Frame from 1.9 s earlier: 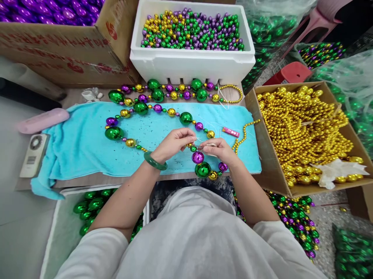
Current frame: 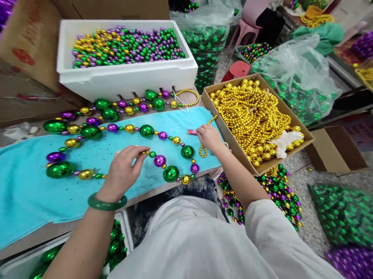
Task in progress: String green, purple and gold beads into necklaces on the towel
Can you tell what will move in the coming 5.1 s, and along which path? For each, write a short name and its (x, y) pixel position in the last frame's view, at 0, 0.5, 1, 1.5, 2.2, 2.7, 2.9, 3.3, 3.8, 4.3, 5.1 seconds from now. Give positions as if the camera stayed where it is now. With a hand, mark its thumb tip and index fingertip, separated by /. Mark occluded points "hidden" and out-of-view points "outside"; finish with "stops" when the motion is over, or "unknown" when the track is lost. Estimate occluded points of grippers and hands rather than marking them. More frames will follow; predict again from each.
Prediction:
green, purple and gold bead necklace: (122, 151) (123, 158) (114, 156) (109, 156) (111, 157) (111, 157) (112, 157) (113, 157) stops
pink-handled scissors: (228, 156) (222, 151) stops
pink lighter: (193, 132) (198, 127) (162, 138) (155, 141) (159, 145) (156, 148) (156, 148) (155, 149) (155, 148) (171, 137) hidden
left hand: (149, 154)/(153, 150) (146, 155)/(147, 144) (133, 155)/(134, 149) (131, 153)/(131, 149) (139, 152)/(138, 150) (140, 153)/(137, 151) (139, 153)/(138, 151) (140, 154)/(138, 152) (142, 154)/(140, 152) (143, 155)/(139, 152) (139, 162)/(141, 162)
right hand: (200, 132)/(200, 133) (198, 129)/(198, 127) (158, 141)/(159, 143) (150, 133)/(149, 144) (150, 137)/(155, 150) (145, 142)/(154, 154) (145, 143)/(155, 154) (144, 144)/(157, 154) (144, 145)/(157, 154) (166, 128)/(167, 138) (137, 147)/(139, 144)

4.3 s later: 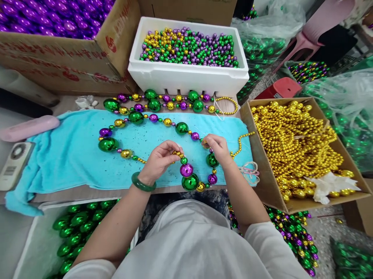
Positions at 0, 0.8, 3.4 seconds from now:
green, purple and gold bead necklace: (159, 150) (158, 150) (304, 257)
pink lighter: (206, 144) hidden (221, 136)
left hand: (182, 156)/(177, 151) (174, 160)/(174, 160) (235, 225)/(237, 219)
right hand: (207, 135)/(202, 144) (183, 150)/(184, 147) (309, 236)/(309, 236)

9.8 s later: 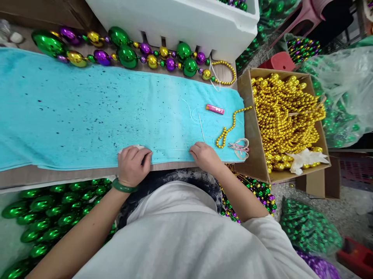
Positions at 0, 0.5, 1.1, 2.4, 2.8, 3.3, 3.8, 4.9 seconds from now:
long beading needle: (202, 129) (202, 129) (202, 129) (198, 123) (195, 124) (203, 158) (163, 118) (182, 124)
thin white thread: (189, 109) (189, 109) (189, 109) (189, 109) (189, 109) (195, 116) (181, 123) (191, 117)
left hand: (150, 154)/(150, 153) (149, 155)/(150, 153) (149, 154)/(150, 153) (208, 138)/(206, 138) (208, 140)/(204, 140) (202, 144)/(203, 147) (155, 106)/(149, 105) (188, 123)/(188, 112)
right hand: (191, 152)/(190, 154) (192, 151)/(190, 152) (231, 179)/(230, 181) (224, 120)/(222, 123) (222, 113)/(221, 116) (191, 102)/(189, 103) (187, 101)/(189, 104) (199, 112)/(199, 117)

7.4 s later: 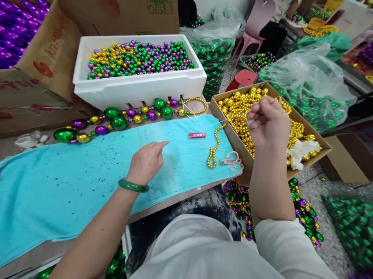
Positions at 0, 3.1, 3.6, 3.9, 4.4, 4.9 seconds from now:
strand of small gold beads: (216, 147) hidden (208, 152) (205, 153) (195, 160) (195, 160)
long beading needle: (163, 151) (140, 137) (161, 103) (171, 105) (179, 124) (162, 121)
thin white thread: (207, 132) (190, 144) (187, 138) (185, 135) (182, 130) (186, 116)
left hand: (161, 150)/(167, 143) (146, 107)/(146, 109) (161, 79)/(162, 78) (167, 82)/(165, 81) (176, 120)/(177, 122) (159, 126)/(158, 128)

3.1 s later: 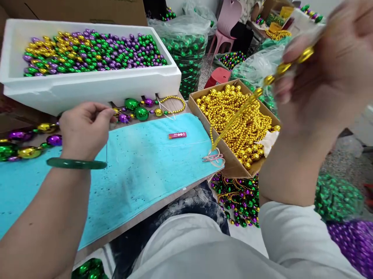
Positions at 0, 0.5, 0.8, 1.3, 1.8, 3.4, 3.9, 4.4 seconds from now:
strand of small gold beads: hidden (187, 151) (186, 152) (176, 161) stops
long beading needle: (107, 143) (127, 103) (139, 105) (154, 125) (136, 123) hidden hidden (125, 153)
thin white thread: (169, 145) (165, 140) (163, 136) (159, 131) (162, 116) hidden hidden hidden
left hand: (111, 109)/(112, 110) (120, 75)/(122, 74) (128, 79)/(128, 78) (150, 120)/(152, 123) (132, 128)/(132, 131) (17, 254)/(10, 247) outside unknown

